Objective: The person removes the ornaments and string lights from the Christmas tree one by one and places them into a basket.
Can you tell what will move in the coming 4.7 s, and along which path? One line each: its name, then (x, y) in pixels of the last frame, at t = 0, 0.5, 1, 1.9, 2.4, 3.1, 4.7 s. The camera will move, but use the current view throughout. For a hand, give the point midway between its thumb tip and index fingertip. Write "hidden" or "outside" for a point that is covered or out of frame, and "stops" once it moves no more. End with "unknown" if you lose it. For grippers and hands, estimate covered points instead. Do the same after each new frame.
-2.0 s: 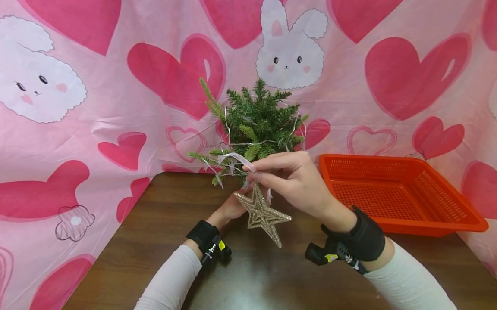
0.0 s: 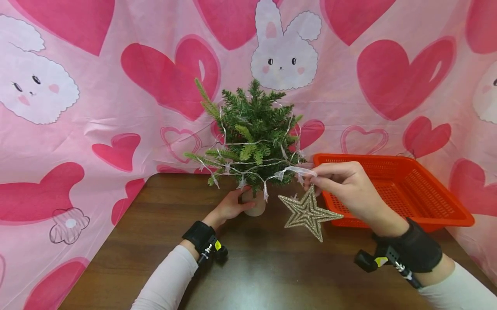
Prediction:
gold glitter star ornament: (308, 213) (328, 204) (338, 195) (359, 184) (364, 190) (363, 196) (371, 206)
right hand: (310, 179) (334, 169) (349, 161) (379, 156) (380, 167) (378, 178) (394, 209)

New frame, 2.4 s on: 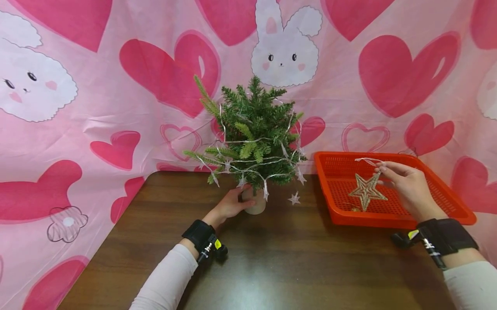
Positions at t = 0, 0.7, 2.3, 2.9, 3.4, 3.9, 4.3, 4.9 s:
gold glitter star ornament: (367, 190) (364, 195) (373, 205) stops
right hand: (381, 166) (379, 176) (395, 208) unknown

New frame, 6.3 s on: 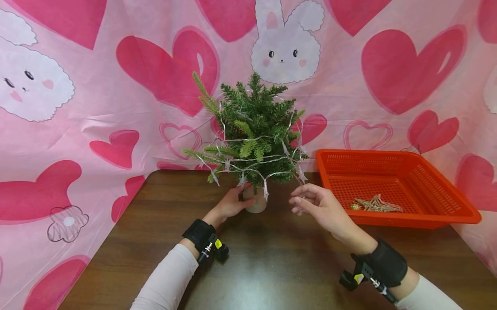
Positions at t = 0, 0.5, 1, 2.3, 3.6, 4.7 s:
star string lights: (252, 157) (253, 157) (253, 158) (253, 159) (248, 162) (249, 169)
right hand: (294, 201) (304, 199) (311, 188) (314, 169) (257, 211) (273, 200)

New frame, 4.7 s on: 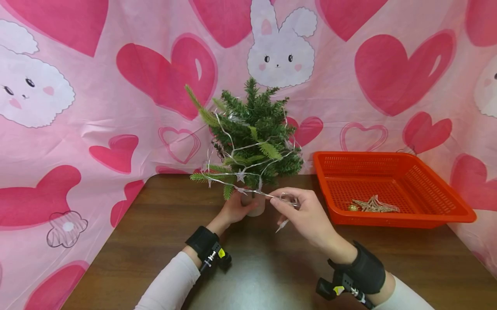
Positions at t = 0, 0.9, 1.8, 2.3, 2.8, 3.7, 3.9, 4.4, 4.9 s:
right hand: (270, 201) (291, 188) (305, 173) (283, 184) (286, 188) (277, 197) (280, 197) (279, 206) (278, 208)

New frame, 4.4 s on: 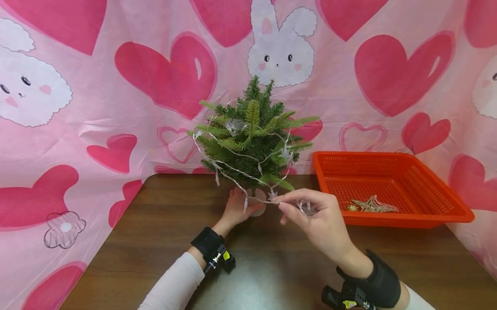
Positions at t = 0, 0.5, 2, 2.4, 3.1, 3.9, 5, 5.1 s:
right hand: (280, 206) (279, 208) (279, 195) (270, 200) (262, 204) (267, 200) (274, 199) (273, 200)

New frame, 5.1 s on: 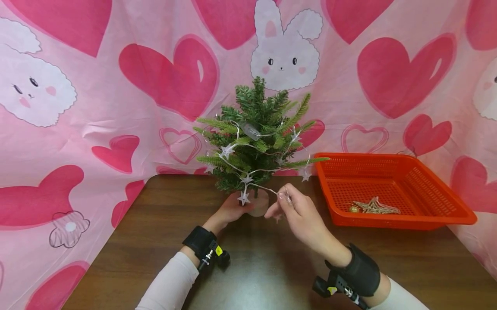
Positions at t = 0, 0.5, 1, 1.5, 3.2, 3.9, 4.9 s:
right hand: (276, 202) (272, 194) (271, 202) (274, 199) (265, 210) (260, 213) (265, 214)

